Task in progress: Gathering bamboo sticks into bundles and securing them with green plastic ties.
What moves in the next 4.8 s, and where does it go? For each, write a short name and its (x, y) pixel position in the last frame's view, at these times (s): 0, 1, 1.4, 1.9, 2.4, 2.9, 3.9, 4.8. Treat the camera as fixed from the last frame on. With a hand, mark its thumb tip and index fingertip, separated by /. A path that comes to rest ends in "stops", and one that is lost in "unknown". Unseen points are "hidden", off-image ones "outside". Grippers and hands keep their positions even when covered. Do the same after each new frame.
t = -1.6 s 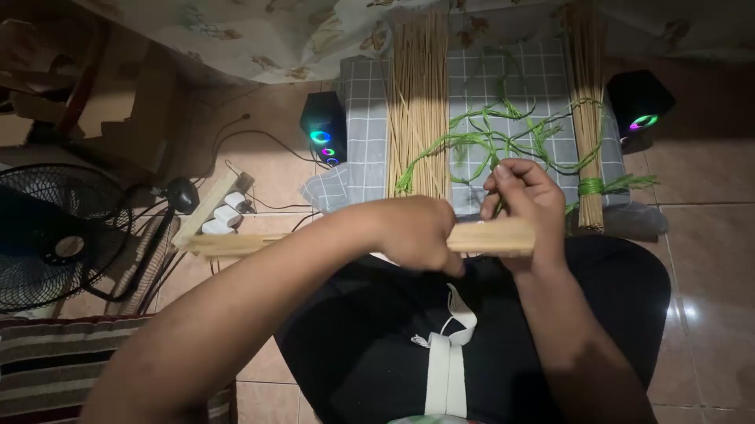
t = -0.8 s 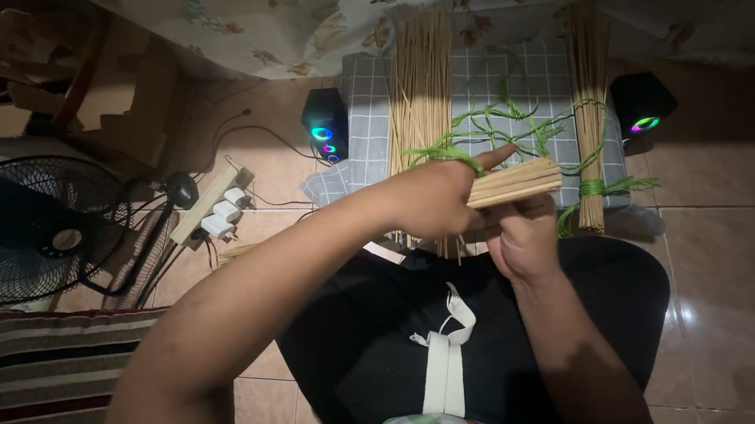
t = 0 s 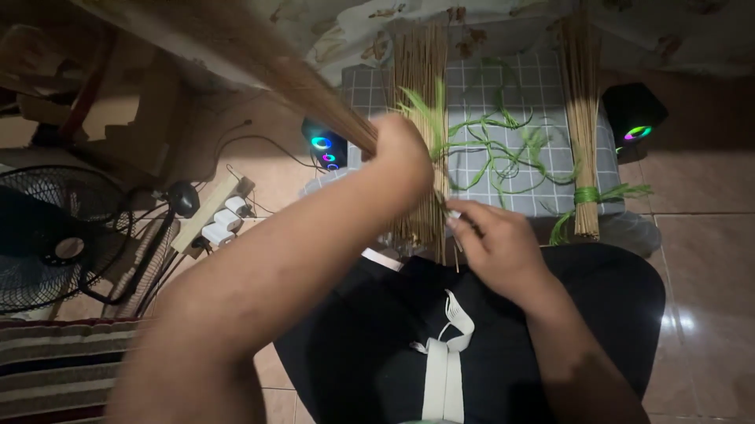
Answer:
bundle of bamboo sticks: (295, 82) (275, 180) (250, 165) (297, 217) (249, 208) (235, 223) (274, 205) (277, 214)
green plastic tie: (436, 159) (443, 185) (478, 201) (451, 192) (461, 203) (434, 209) (469, 226) (483, 243)
left hand: (405, 177)/(392, 165) (416, 185)/(403, 183) (435, 196)/(427, 203) (418, 199)/(420, 192) (428, 205)/(421, 209) (412, 224)/(399, 224) (426, 224)/(426, 229) (454, 240)/(441, 246)
right hand: (457, 224)/(445, 209) (462, 238)/(438, 228) (505, 171)/(497, 163) (450, 257)/(459, 274) (511, 212)/(499, 205) (491, 283)/(462, 270) (498, 248)/(499, 252) (518, 181)/(502, 172)

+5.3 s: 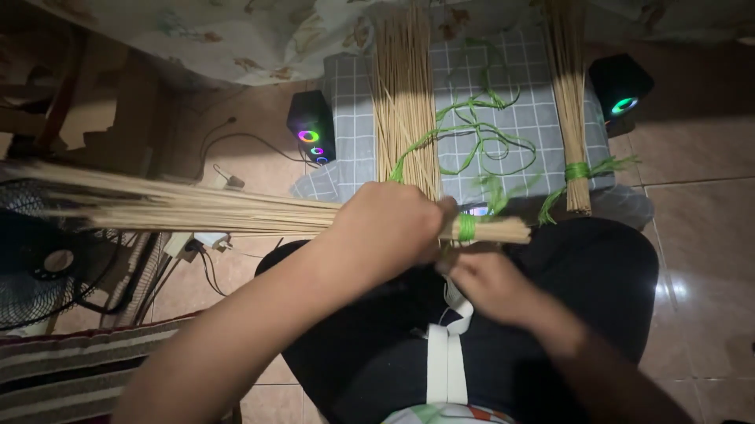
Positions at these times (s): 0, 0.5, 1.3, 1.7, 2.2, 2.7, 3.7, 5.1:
bundle of bamboo sticks: (277, 216) (319, 217) (284, 222) (437, 221) (417, 287) (429, 280) (422, 274) (434, 272)
green plastic tie: (466, 227) (492, 257) (479, 283) (448, 210) (480, 194) (478, 186) (467, 190) (495, 174)
left hand: (435, 242)/(429, 213) (449, 239)/(439, 239) (449, 264)/(440, 266) (450, 224)/(428, 234) (485, 209)/(494, 170) (467, 168)/(473, 171) (459, 159)/(447, 178) (485, 178)/(489, 166)
right hand: (454, 274)/(443, 278) (511, 208)/(496, 207) (492, 223)/(488, 218) (473, 223)/(477, 243) (485, 194)/(497, 219) (529, 152)/(497, 162) (450, 190)/(450, 184) (498, 150)/(490, 151)

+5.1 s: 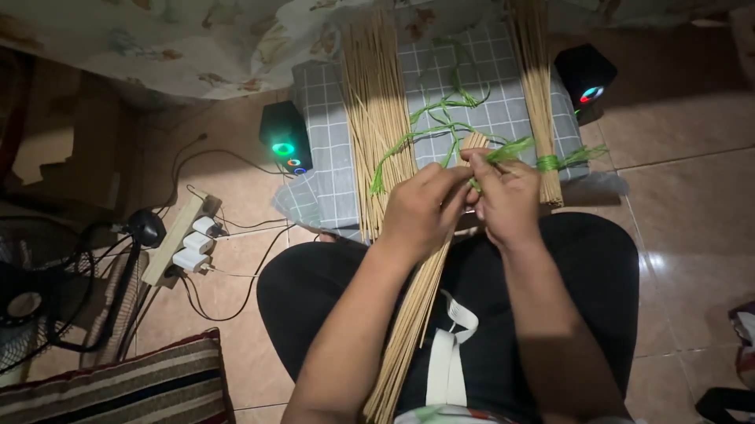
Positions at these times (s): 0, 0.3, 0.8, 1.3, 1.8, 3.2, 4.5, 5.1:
bundle of bamboo sticks: (425, 283) (426, 286) (422, 287) (417, 287) (418, 288) (412, 286) (572, 182) (596, 58)
green plastic tie: (477, 179) (473, 183) (461, 193) (449, 189) (454, 190) (446, 188) (714, 171) hidden
left hand: (467, 185)/(470, 172) (461, 192)/(467, 188) (451, 192)/(454, 205) (440, 183)/(447, 193) (443, 190)/(453, 185) (437, 183)/(444, 178) (363, 133)/(366, 118) (373, 141)/(366, 129)
right hand: (477, 154)/(469, 155) (498, 146)/(483, 154) (491, 154)/(502, 133) (436, 205)/(447, 176) (463, 183)/(460, 182) (454, 190)/(451, 182) (698, 203)/(712, 163) (606, 147)/(628, 116)

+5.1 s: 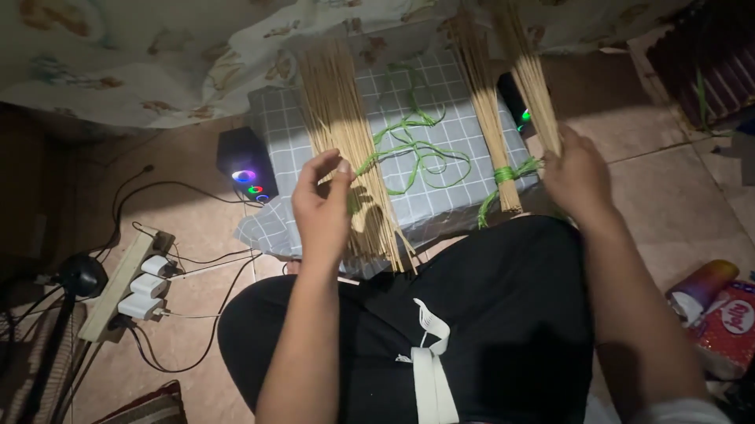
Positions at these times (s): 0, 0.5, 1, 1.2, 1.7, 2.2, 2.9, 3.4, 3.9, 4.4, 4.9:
bundle of bamboo sticks: (531, 82) (492, 113) (495, 106) (499, 110) (510, 107) (495, 112) (479, 104) (492, 111) stops
left hand: (345, 164)/(336, 153) (340, 166)/(333, 157) (338, 176)/(327, 164) (363, 176)/(351, 162) (369, 189)/(357, 183) (281, 229)/(272, 230) (299, 262)/(290, 250) (291, 254)/(286, 249) (303, 229)/(291, 228) (376, 170)/(320, 172) (399, 196)/(342, 156)
right hand: (548, 158)/(561, 130) (477, 158)/(518, 121) (475, 163)/(501, 123) (475, 165)/(498, 124) (473, 165)/(499, 127) (477, 166)/(502, 125) (481, 167)/(501, 127) (480, 167)/(502, 125) (477, 164)/(498, 123) (472, 157)/(497, 124) (431, 265)/(426, 259)

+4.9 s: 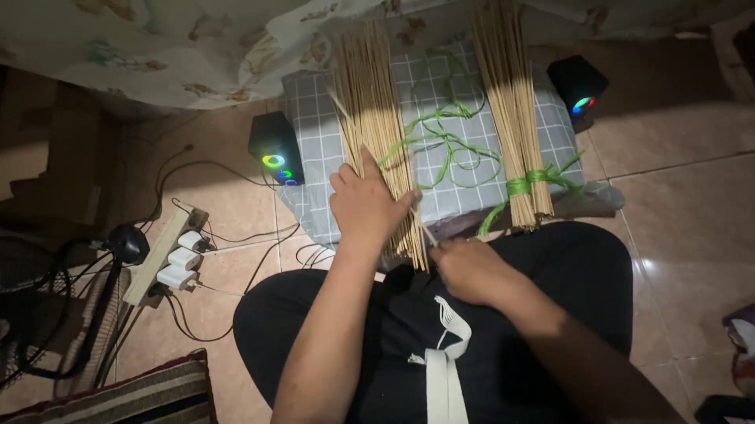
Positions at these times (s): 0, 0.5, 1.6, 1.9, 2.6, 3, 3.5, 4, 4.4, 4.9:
left hand: (416, 195)/(360, 151) (406, 195)/(364, 152) (406, 191)/(365, 152) (399, 187)/(372, 153) (389, 178)/(374, 144) (383, 177)/(340, 160) (378, 186)/(348, 166) (374, 191)/(340, 156) (370, 197)/(342, 154) (366, 192)/(344, 150)
right hand: (446, 268)/(442, 261) (462, 243)/(465, 242) (464, 239)/(468, 241) (438, 245)/(433, 241) (478, 135)/(464, 109) (417, 225)/(427, 187) (391, 226)/(414, 188) (396, 229)/(412, 188) (451, 269)/(451, 262) (435, 279)/(428, 243)

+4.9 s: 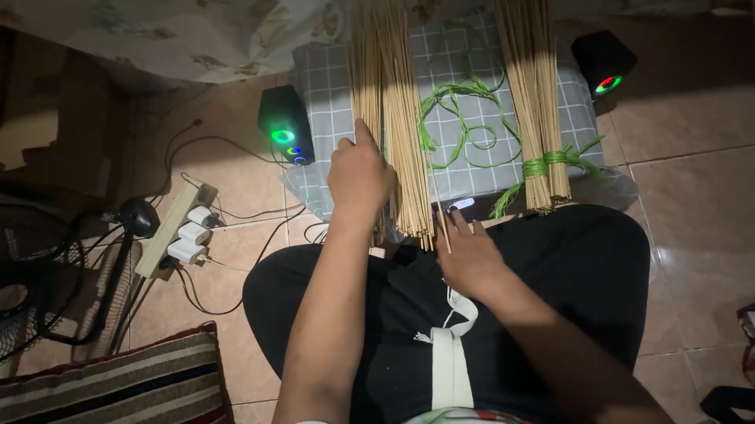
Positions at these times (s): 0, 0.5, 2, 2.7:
left hand: (377, 169)/(356, 125) (377, 170)/(354, 128) (373, 165)/(350, 130) (382, 154)/(372, 150)
right hand: (444, 260)/(438, 224) (441, 254)/(439, 220) (475, 229)/(465, 203) (477, 215)/(472, 205)

